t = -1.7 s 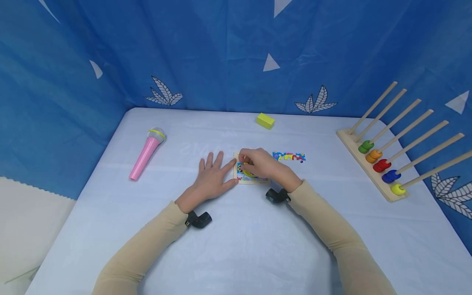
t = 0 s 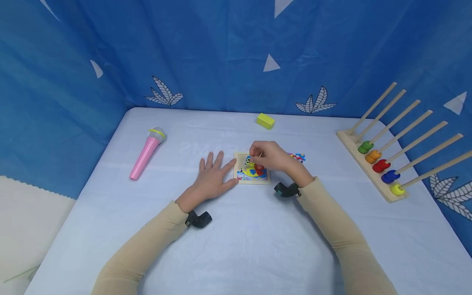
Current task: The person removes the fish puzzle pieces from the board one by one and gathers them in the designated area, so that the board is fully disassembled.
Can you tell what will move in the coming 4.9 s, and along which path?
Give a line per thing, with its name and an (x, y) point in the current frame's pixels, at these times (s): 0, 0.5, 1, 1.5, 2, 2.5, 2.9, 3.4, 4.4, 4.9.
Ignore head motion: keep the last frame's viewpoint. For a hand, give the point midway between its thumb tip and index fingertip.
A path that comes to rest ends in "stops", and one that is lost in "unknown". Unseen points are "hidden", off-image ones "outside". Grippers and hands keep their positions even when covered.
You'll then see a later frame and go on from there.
blue and yellow fish-eye puzzle piece: (249, 161) (273, 161) (279, 164) stops
right hand: (250, 160) (274, 160) (280, 163) (280, 164) (279, 169) (278, 170) (278, 169) (278, 168) stops

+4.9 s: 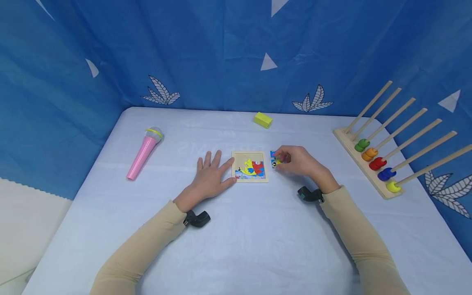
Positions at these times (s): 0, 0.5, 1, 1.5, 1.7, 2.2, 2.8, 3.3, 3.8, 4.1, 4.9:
yellow fish-body puzzle piece: (249, 166) (249, 166) (249, 165) (248, 165) (248, 165) (249, 164) (250, 163) (249, 163) (249, 161) (253, 158) (287, 158)
right hand: (276, 164) (252, 159) (246, 163) (245, 166) (245, 167) (246, 167) (245, 168) (245, 168) (245, 163) (251, 158) (290, 157)

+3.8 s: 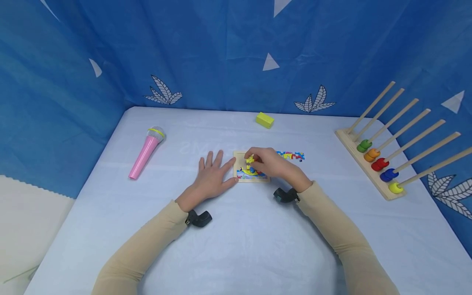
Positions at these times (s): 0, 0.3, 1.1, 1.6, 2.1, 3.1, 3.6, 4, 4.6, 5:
yellow fish-body puzzle piece: (251, 161) (255, 158) (289, 158) (288, 159) (287, 161) (287, 163) (286, 164) (286, 163) hidden hidden
right hand: (247, 163) (253, 158) (291, 157) (291, 161) (291, 161) (290, 162) (290, 163) (290, 163) (270, 155) (257, 164)

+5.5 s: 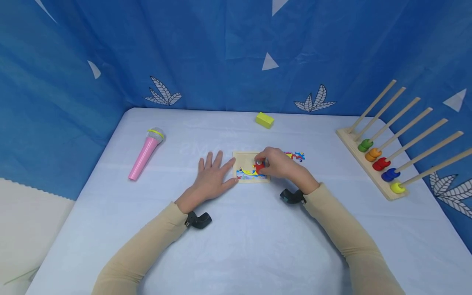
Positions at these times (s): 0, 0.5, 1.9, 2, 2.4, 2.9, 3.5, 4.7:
red and blue fish-tail puzzle piece: (260, 166) (260, 165) (275, 161) (283, 161) (299, 160) stops
right hand: (256, 167) (256, 169) (275, 162) (282, 161) (300, 161) stops

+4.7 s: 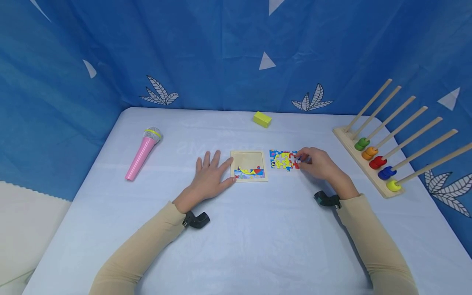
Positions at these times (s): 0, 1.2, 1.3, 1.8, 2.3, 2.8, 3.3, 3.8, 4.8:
right hand: (298, 161) (300, 164) (300, 164) (299, 163) (262, 161) (236, 170) (235, 175) stops

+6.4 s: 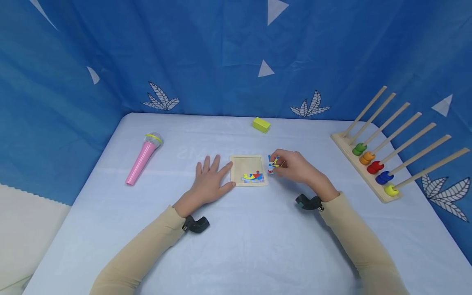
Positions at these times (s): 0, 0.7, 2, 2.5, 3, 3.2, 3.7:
light blue corner puzzle piece: (273, 167) (276, 177) (275, 178) (276, 178) (275, 179) hidden hidden
right hand: (272, 169) (277, 178) (276, 181) (276, 181) (274, 179) (266, 177) (245, 175)

